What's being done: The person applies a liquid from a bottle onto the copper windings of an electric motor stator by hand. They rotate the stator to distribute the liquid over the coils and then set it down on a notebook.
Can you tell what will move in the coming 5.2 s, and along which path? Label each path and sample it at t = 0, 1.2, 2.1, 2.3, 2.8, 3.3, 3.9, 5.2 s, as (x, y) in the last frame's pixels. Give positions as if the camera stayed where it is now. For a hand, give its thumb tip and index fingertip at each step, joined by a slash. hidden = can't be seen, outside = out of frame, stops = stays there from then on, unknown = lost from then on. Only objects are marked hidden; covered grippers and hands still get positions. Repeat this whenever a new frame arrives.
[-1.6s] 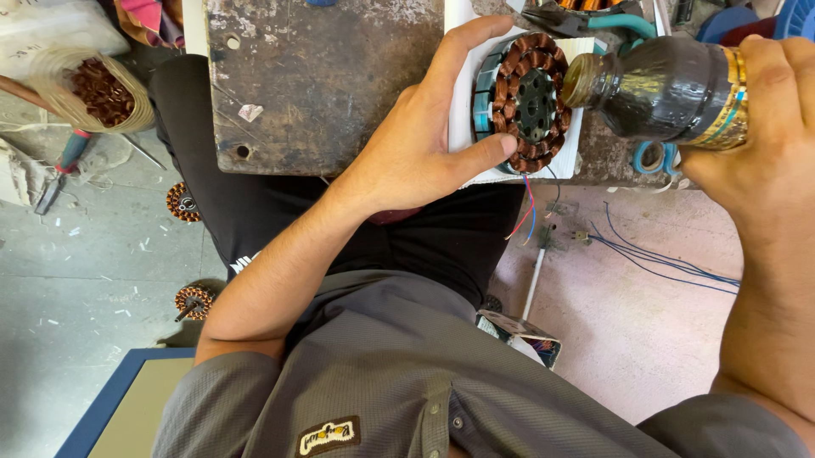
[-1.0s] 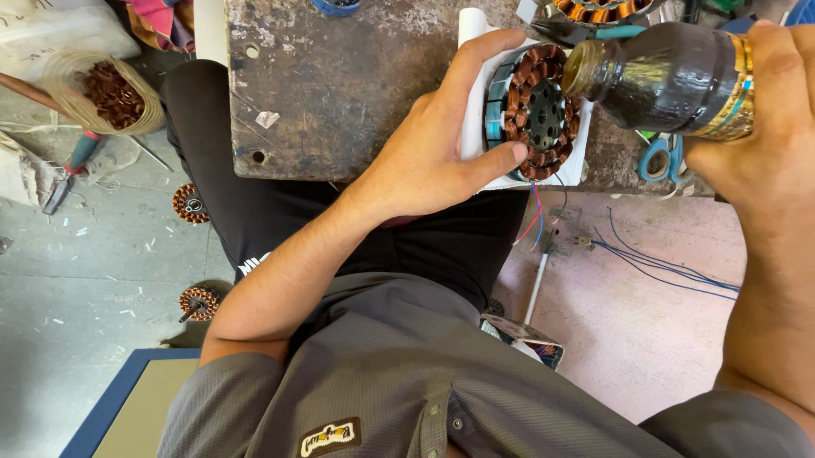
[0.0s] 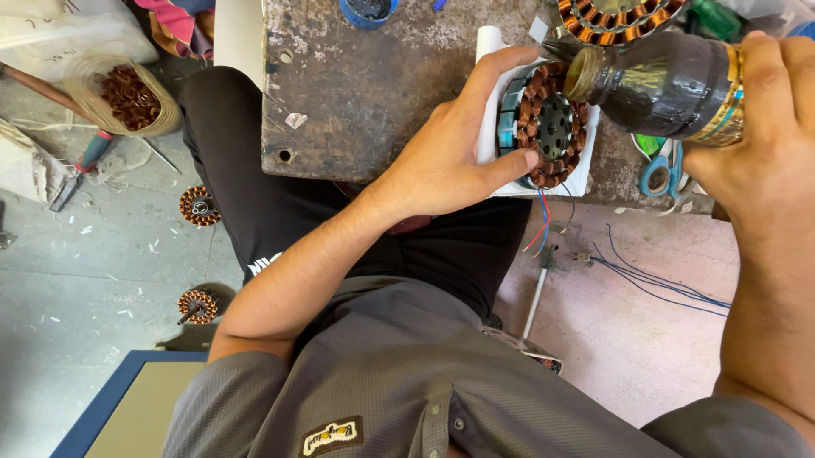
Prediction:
dark bottle with yellow label: (700, 89) (687, 93) (690, 101) (690, 91) (692, 91) (681, 115) (680, 137) (671, 183)
left hand: (532, 160)/(525, 56) (531, 164)/(523, 58) (530, 162)/(524, 55) (529, 162)/(523, 53) (527, 174)/(524, 54) (526, 179)/(531, 52) (526, 192)/(530, 60) (527, 126)/(524, 72)
right hand: (710, 116)/(755, 73) (707, 117)/(749, 62) (698, 117)/(749, 60) (709, 128)/(748, 60) (715, 121)/(751, 52) (709, 139)/(741, 85) (713, 148)/(729, 103) (708, 190)/(713, 160)

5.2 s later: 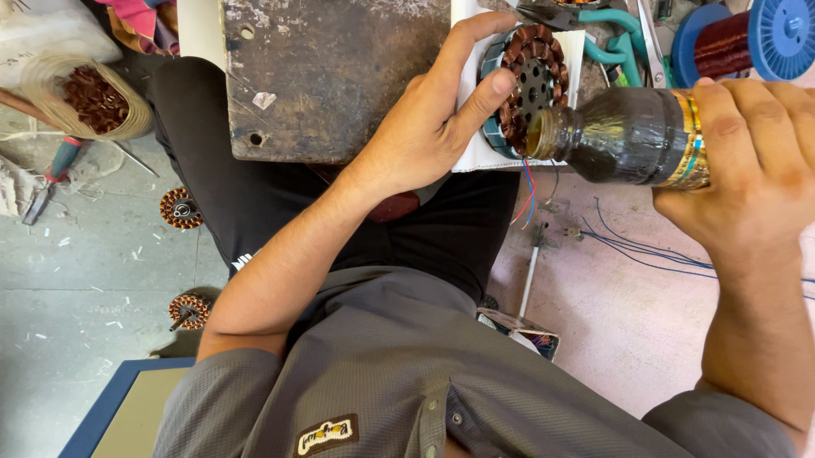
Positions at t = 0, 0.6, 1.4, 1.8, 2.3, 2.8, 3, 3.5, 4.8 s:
dark bottle with yellow label: (667, 137) (679, 137) (675, 149) (659, 160) (668, 163) (677, 165) (678, 160) (680, 151) (690, 151)
copper-wound stator with lead wires: (525, 92) (536, 89) (541, 90) (551, 88) (549, 90) (544, 92) (540, 92) (544, 92) (546, 95)
white lined notebook: (514, 87) (525, 86) (533, 89) (540, 92) (538, 94) (533, 97) stops
left hand: (506, 84)/(501, 26) (513, 86)/(506, 26) (518, 85)/(505, 24) (524, 79)/(508, 23) (513, 84)/(503, 28) (510, 84)/(499, 34) (508, 84)/(492, 37) stops
right hand: (707, 142)/(711, 108) (703, 148)/(712, 112) (709, 163)/(716, 130) (695, 183)/(713, 138) (699, 197)/(721, 144) (698, 185)/(724, 144) (706, 183)/(723, 144) (701, 183)/(729, 135) (697, 166)/(735, 129)

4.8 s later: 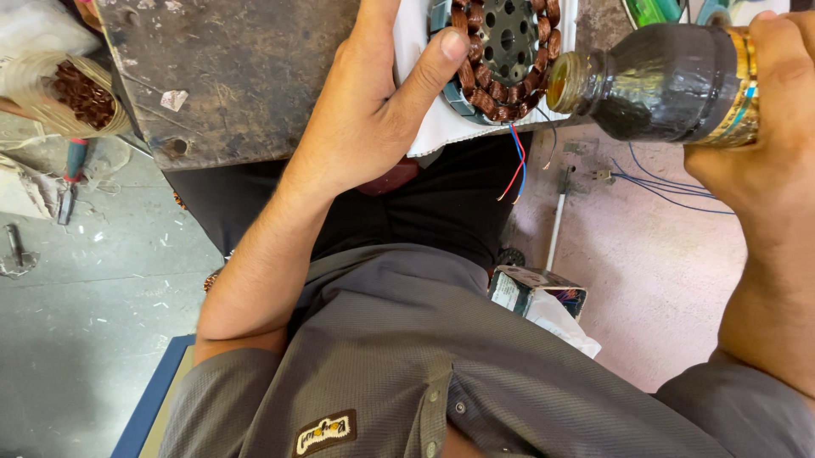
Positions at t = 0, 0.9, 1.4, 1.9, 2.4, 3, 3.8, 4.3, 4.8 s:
dark bottle with yellow label: (707, 84) hidden hidden hidden hidden hidden hidden hidden outside
copper-wound stator with lead wires: (498, 47) (493, 46) (485, 41) (486, 40) (479, 44) (474, 43) (462, 44) (455, 43) (463, 46)
white lined notebook: (485, 56) (481, 54) (473, 48) (472, 47) (466, 49) (462, 47) (448, 46) stops

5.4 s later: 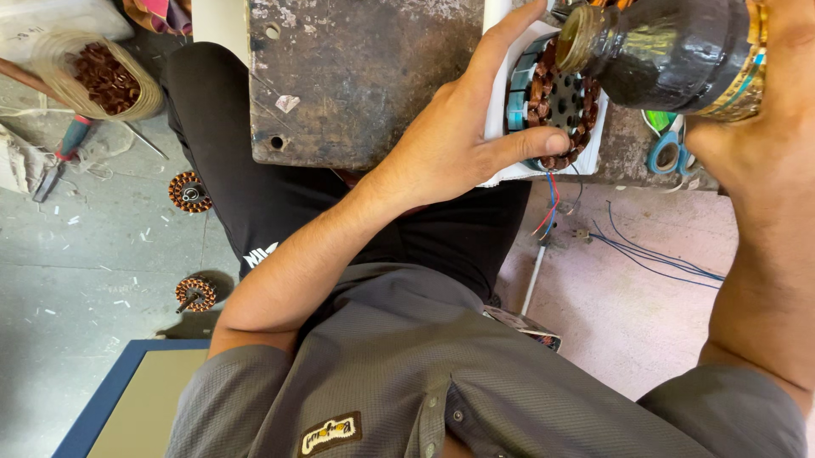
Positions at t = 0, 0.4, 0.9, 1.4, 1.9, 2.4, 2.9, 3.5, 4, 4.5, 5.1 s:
dark bottle with yellow label: (711, 55) (721, 44) (720, 49) (707, 59) (704, 70) (717, 65) (696, 83) (697, 96) (696, 145) (689, 112) (693, 173)
copper-wound stator with lead wires: (554, 102) (556, 102) (561, 100) (559, 103) (558, 106) (563, 109) (546, 105) (552, 101) (558, 106) (555, 110) (574, 109)
white lined notebook: (542, 97) (544, 97) (548, 95) (547, 98) (546, 100) (551, 102) (535, 106) (539, 101) (547, 108) (544, 109) (562, 112)
left hand: (559, 148)/(531, 7) (565, 174)/(526, 10) (559, 195)/(533, 12) (555, 206)/(534, 9) (561, 208)/(536, 12) (557, 207)/(540, 15) (554, 198)/(530, 22) (552, 198)/(533, 23) (555, 198)/(540, 45) (558, 202)/(540, 44) (562, 205)/(549, 61)
right hand: (697, 91)/(751, 23) (705, 87)/(760, 16) (709, 89)/(760, 17) (709, 93)/(762, 21) (722, 100)/(770, 40) (727, 99)/(775, 32) (660, 118)/(739, 45) (686, 128)/(746, 70) (689, 163)/(740, 119) (683, 143)/(726, 100) (689, 190)/(727, 159)

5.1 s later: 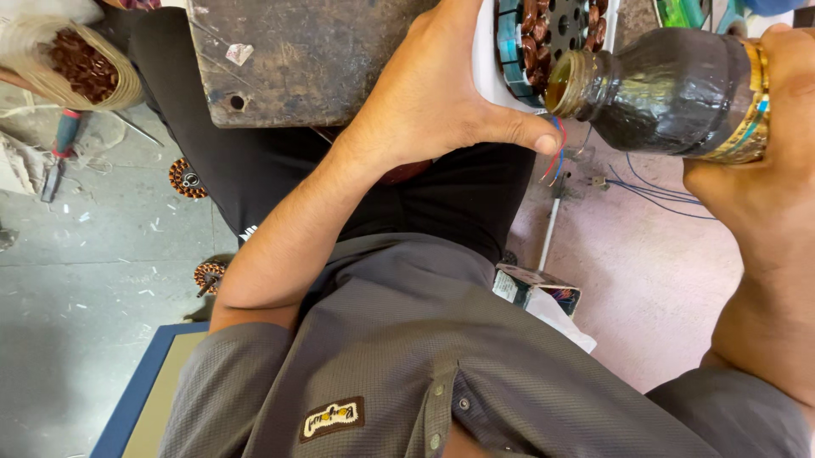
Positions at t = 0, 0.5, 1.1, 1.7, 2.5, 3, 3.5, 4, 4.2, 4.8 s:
dark bottle with yellow label: (711, 97) (719, 110) (747, 106) (759, 97) (769, 88) (769, 88) (797, 70) (746, 72) (728, 72) (690, 83)
copper-wound stator with lead wires: (555, 32) (555, 36) (553, 36) (551, 34) (547, 32) (548, 33) (569, 26) (572, 41) stops
white lined notebook: (541, 38) (540, 43) (536, 45) (535, 43) (533, 43) (533, 41) (558, 31) (570, 48) stops
left hand: (551, 151)/outside (550, 146)/outside (557, 140)/outside (551, 139)/outside (546, 149)/outside (542, 154)/outside (550, 34)/outside (501, 80)/outside (434, 54)/outside (282, 46)/outside
right hand: (708, 119)/(752, 72) (705, 134)/(751, 90) (710, 141)/(764, 99) (708, 141)/(763, 100) (707, 131)/(765, 89) (709, 126)/(768, 84) (689, 117)/(768, 74) (682, 78)/(748, 64) (667, 67)/(733, 65) (658, 98)/(678, 105)

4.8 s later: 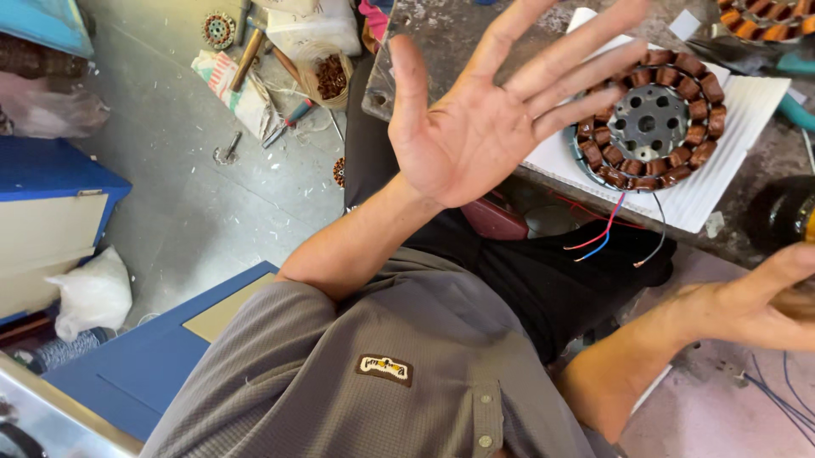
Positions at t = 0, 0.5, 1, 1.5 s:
left hand: (393, 29)/outside (364, 84)/(577, 55) (352, 259)/(678, 282) (450, 347)/(674, 365)
right hand: (805, 251)/outside (704, 302)/(800, 339) (538, 263)/(606, 271) (497, 233)/(516, 234)

